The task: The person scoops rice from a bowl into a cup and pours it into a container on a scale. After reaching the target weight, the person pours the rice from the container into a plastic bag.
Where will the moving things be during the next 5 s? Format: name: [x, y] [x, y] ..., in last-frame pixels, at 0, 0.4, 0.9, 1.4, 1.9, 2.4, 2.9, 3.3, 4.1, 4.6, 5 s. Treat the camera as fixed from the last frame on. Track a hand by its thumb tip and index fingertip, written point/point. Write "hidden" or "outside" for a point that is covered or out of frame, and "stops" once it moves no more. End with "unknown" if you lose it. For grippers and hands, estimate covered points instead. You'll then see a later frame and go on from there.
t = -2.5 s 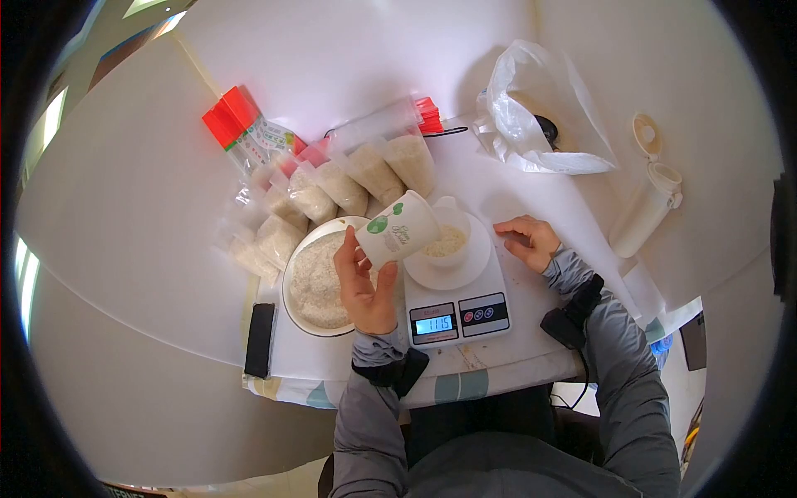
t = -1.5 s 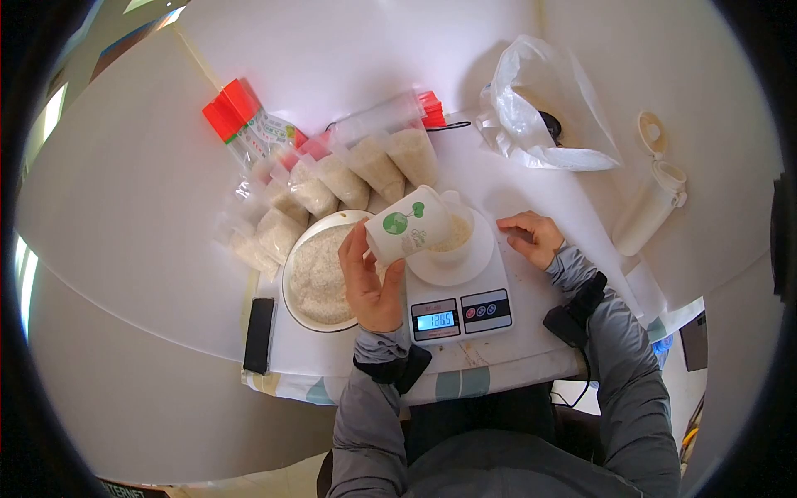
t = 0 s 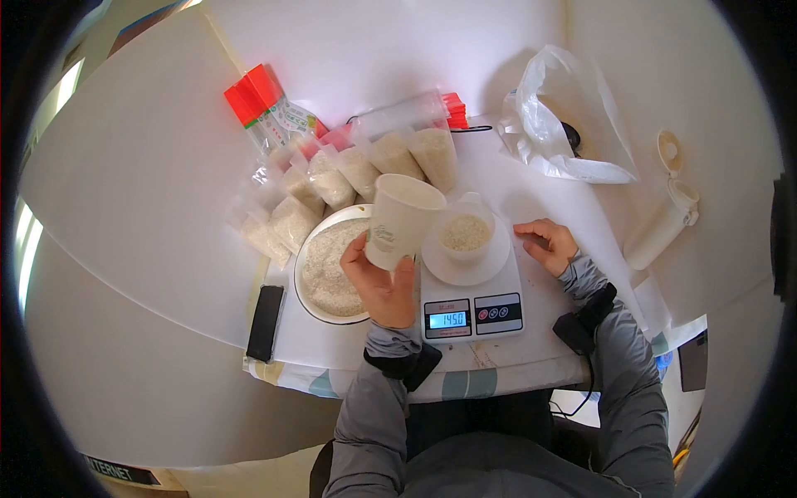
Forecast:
white paper cup with green leaf print: [402, 219] [295, 248] [326, 259] [351, 257] [359, 253] [360, 252] [358, 253] [357, 251] [338, 249] [314, 242] [326, 247]
left hand: [408, 256]/[360, 234] [268, 278]/[257, 258] [308, 261]/[289, 249] [343, 254]/[319, 260] [375, 263]/[339, 259] [368, 274]/[338, 248] [356, 280]/[336, 246] [353, 277]/[335, 252] [342, 272]/[313, 247] [329, 260]/[307, 241] [351, 261]/[329, 237]

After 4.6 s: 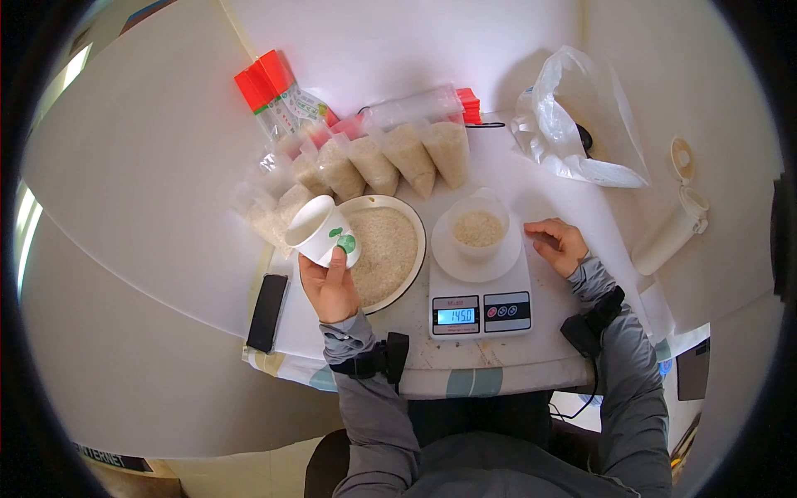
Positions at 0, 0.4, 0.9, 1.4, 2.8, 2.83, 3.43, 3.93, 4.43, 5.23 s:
white paper cup with green leaf print: [323, 232] [335, 237] [342, 232] [413, 197] [422, 203] [422, 204] [429, 213] [434, 212] stops
left hand: [337, 251]/[315, 230] [361, 253]/[338, 227] [376, 249]/[344, 217] [444, 226]/[405, 188] [394, 226]/[376, 206] [394, 226]/[376, 206] [401, 221]/[385, 200] [414, 220]/[389, 196] unknown

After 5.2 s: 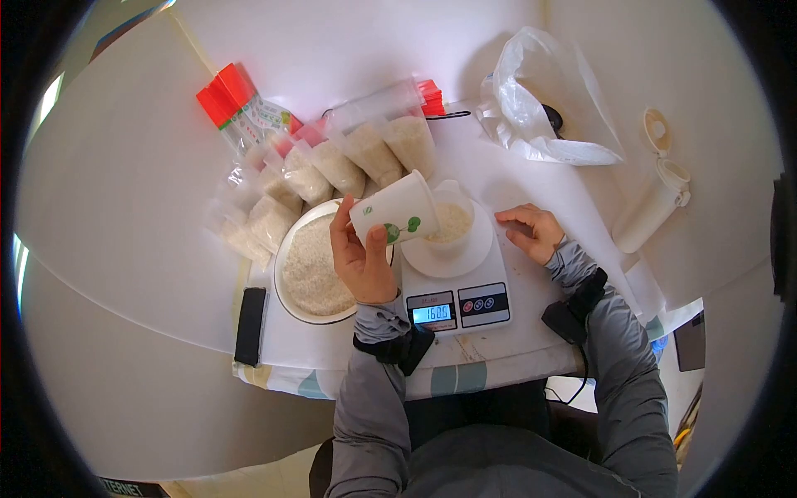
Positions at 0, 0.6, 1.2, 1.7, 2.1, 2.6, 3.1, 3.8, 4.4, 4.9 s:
left hand: [377, 223]/[347, 198] [381, 223]/[347, 198] [380, 222]/[348, 201] [389, 224]/[349, 197] [394, 224]/[353, 197] [382, 224]/[344, 198] [382, 225]/[343, 201] [387, 222]/[351, 196] [379, 224]/[346, 198] [380, 224]/[346, 198]

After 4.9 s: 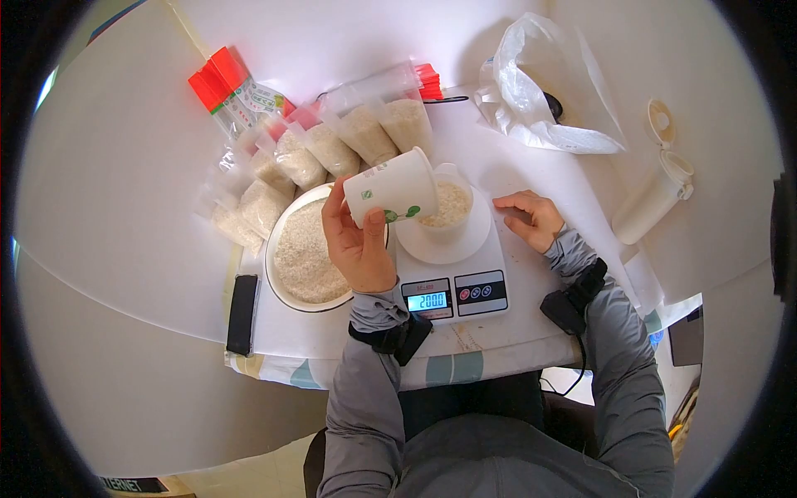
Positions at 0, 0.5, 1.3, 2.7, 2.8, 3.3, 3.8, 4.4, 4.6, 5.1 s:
white paper cup with green leaf print: [392, 189] [366, 185] [269, 242] hidden hidden hidden [288, 242] stops
left hand: [376, 207]/[340, 180] [328, 212]/[317, 189] [256, 269]/[236, 261] [296, 156]/[274, 126] [305, 102]/[290, 73] [382, 46]/[375, 44] [401, 92]/[391, 88] [395, 91]/[393, 92] [392, 78]/[390, 79] [397, 64]/[386, 64]

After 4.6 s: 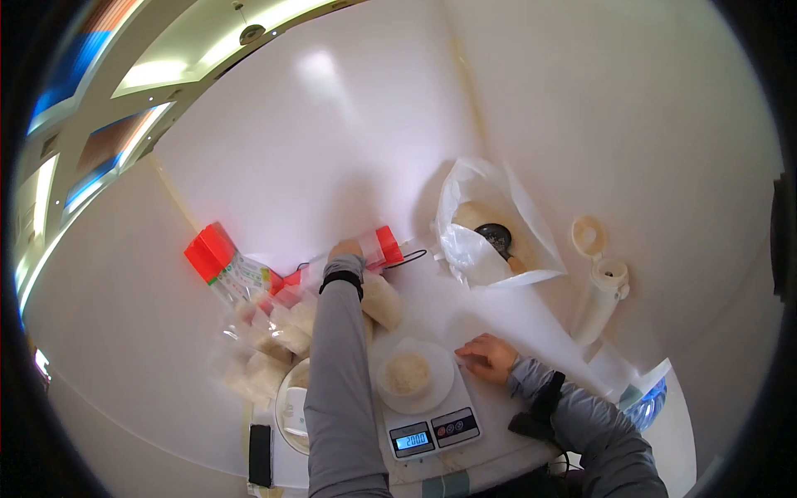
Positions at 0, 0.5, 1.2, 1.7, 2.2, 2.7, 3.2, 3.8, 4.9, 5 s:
empty clear plastic bag: [345, 256] [344, 257] [278, 223] [265, 392] [304, 432] [308, 435] [310, 430] [305, 432] [297, 439] [293, 439]
left hand: [355, 251]/[354, 250] [356, 241]/[347, 241] [222, 253]/[227, 242] [264, 404]/[263, 387] [282, 412]/[284, 402] [287, 409]/[291, 399] [286, 407]/[292, 396] [285, 407]/[290, 396] [284, 410]/[285, 400] [281, 411]/[282, 401]
right hand: [471, 367]/[459, 353] [472, 365]/[460, 353] [474, 363]/[464, 351] [476, 331]/[466, 324] [444, 296]/[428, 279] [439, 292]/[423, 276] [439, 300]/[429, 281] [432, 307]/[431, 304] [409, 311]/[412, 309] [397, 328]/[399, 323]

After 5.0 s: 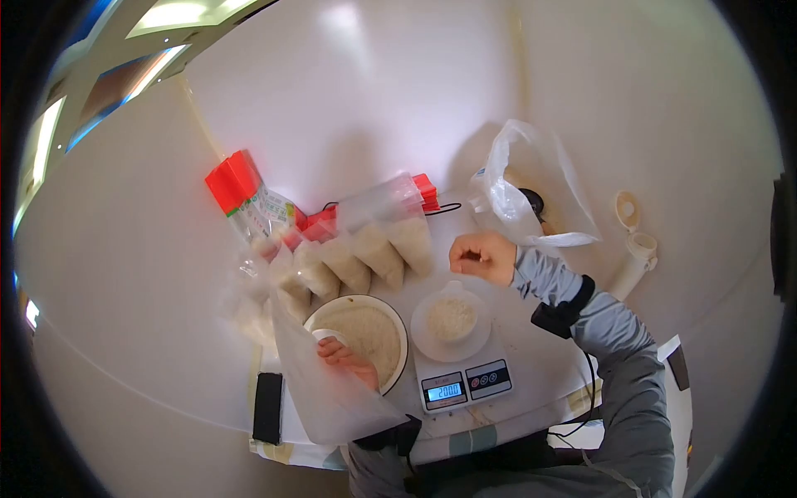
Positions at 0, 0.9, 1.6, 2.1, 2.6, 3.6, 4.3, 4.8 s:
right hand: [454, 268]/[456, 264] [462, 257]/[444, 246] [490, 276]/[463, 264] [482, 270]/[475, 265] [463, 269]/[458, 252] [503, 270]/[503, 266] [486, 270]/[489, 265] [455, 309]/[459, 306]

